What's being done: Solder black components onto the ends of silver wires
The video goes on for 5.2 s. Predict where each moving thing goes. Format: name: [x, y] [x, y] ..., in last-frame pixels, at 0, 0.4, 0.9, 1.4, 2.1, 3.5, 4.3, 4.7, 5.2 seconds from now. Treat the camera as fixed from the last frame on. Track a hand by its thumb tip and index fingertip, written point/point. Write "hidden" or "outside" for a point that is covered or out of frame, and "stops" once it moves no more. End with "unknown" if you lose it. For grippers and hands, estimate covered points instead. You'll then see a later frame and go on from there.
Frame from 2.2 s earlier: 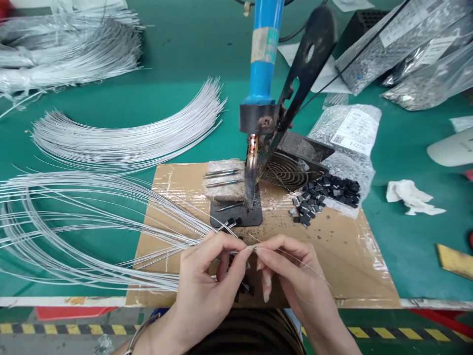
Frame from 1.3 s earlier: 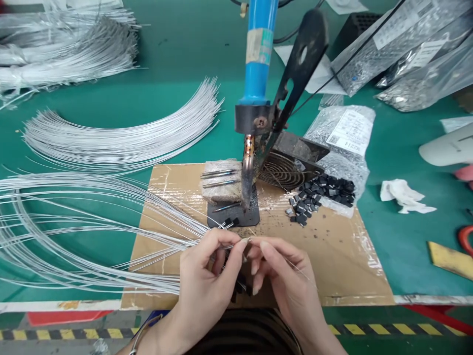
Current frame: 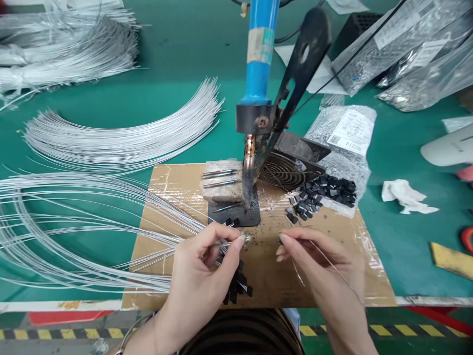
thin solder wire: [333, 266] [303, 262] [302, 263] [302, 264] [294, 274] [294, 255] [294, 257] stops
pair of silver wires: [223, 244] [226, 252] [227, 252] [227, 251] [222, 233] [220, 219] stops
small black component: [282, 240] [254, 248] [254, 248] [254, 248] [250, 228] [247, 215] stops
left hand: [237, 240]/[238, 246] [246, 249]/[248, 257] [246, 248]/[250, 258] [246, 249]/[250, 261] [240, 229]/[241, 238] [238, 214]/[241, 220] stops
right hand: [283, 237]/[284, 235] [258, 240]/[256, 243] [257, 241]/[255, 245] [258, 242]/[256, 245] [275, 239]/[269, 241] [266, 223]/[271, 243] stops

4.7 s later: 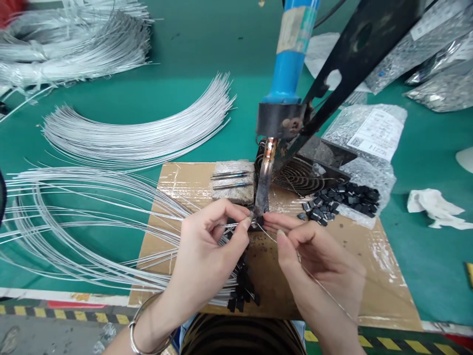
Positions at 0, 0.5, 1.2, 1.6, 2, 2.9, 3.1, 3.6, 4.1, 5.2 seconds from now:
thin solder wire: [310, 274] [310, 275] [309, 276] [308, 276] [309, 278] [306, 282] [307, 283] [304, 284] stops
right hand: [279, 233]/[284, 257] [277, 235]/[283, 258] [275, 235]/[282, 257] [275, 236]/[281, 256] [275, 236]/[279, 256] [273, 238]/[277, 254] [273, 237]/[275, 253] [273, 239]/[274, 254] [269, 241]/[272, 252] [269, 242]/[272, 253]

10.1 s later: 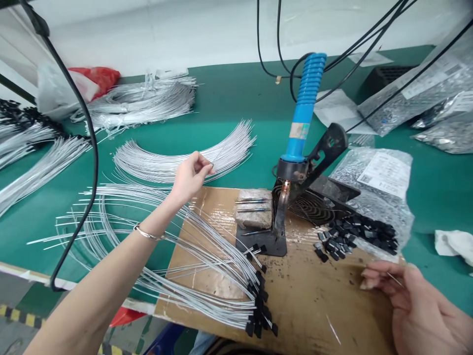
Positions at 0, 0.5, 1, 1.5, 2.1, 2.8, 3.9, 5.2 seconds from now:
thin solder wire: [398, 282] [422, 312] [420, 311] [387, 322] [322, 304] [323, 312] [313, 296] [321, 299]
pair of silver wires: [209, 166] [213, 171] [210, 172] [242, 262] [254, 271] [257, 282] [250, 271] [254, 270]
left hand: [213, 165]/[210, 167] [218, 167]/[214, 170] [213, 167]/[211, 172] [230, 254]/[220, 262] [242, 262]/[236, 272] [246, 273]/[240, 285] [271, 269]/[267, 281] [273, 274]/[269, 284]
right hand: [399, 263]/[378, 272] [385, 258]/[366, 265] [377, 258]/[364, 263] [345, 272]/[331, 284] [278, 276]/[284, 292] [277, 285]/[287, 305] [285, 273]/[272, 272] [286, 273]/[278, 285]

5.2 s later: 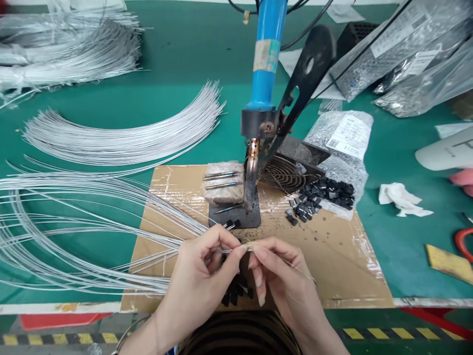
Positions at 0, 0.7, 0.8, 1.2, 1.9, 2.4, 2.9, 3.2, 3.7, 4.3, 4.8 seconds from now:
thin solder wire: [290, 264] [295, 260] [295, 260] [291, 265] [288, 264] [290, 259] [289, 260] [289, 265] [339, 274] [333, 275] [337, 269]
small black component: [293, 220] [293, 220] [293, 220] [293, 220] [293, 220] [293, 220] [293, 220] [293, 220] [293, 220] [297, 226] [301, 229]
left hand: [245, 249]/[241, 260] [242, 244]/[241, 258] [242, 244]/[241, 258] [240, 241]/[239, 252] [239, 243]/[238, 251] [241, 247]/[240, 257] [240, 247]/[240, 255] [242, 247]/[243, 252] [237, 240]/[240, 242] [238, 241]/[241, 247] [237, 239]/[241, 248]
right hand: [257, 246]/[249, 259] [258, 245]/[250, 257] [257, 244]/[249, 258] [260, 244]/[247, 246] [255, 245]/[250, 256] [256, 247]/[255, 261] [258, 245]/[253, 253] [259, 246]/[253, 255] [298, 225]/[302, 220] [299, 230]/[301, 226] [303, 229]/[299, 227]

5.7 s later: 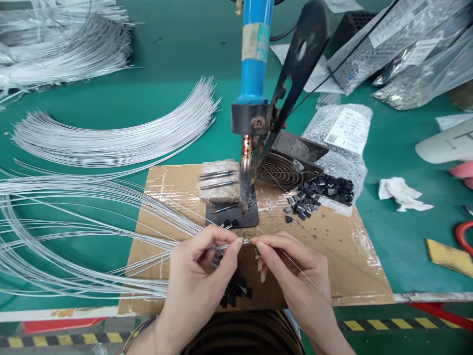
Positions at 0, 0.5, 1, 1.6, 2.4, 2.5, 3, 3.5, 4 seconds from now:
pair of silver wires: [221, 247] [221, 248] [222, 248] [223, 251] [223, 241] [223, 239] [222, 227] [218, 222] [218, 221]
small black component: [251, 241] [252, 242] [260, 243] [252, 247] [251, 237] [251, 233] [246, 215] [240, 210] [240, 209]
left hand: [235, 242]/[238, 250] [237, 243]/[239, 251] [236, 244]/[237, 255] [246, 246]/[247, 259] [242, 236]/[244, 247] [241, 234]/[243, 245] [238, 223]/[238, 231] [237, 217]/[237, 223] [237, 216]/[237, 222]
right hand: [259, 245]/[251, 241] [259, 246]/[252, 244] [262, 241]/[259, 240] [255, 242]/[252, 243] [288, 239]/[268, 220] [285, 240]/[274, 223] [269, 234]/[273, 251] [264, 231]/[269, 248] [263, 231]/[270, 249]

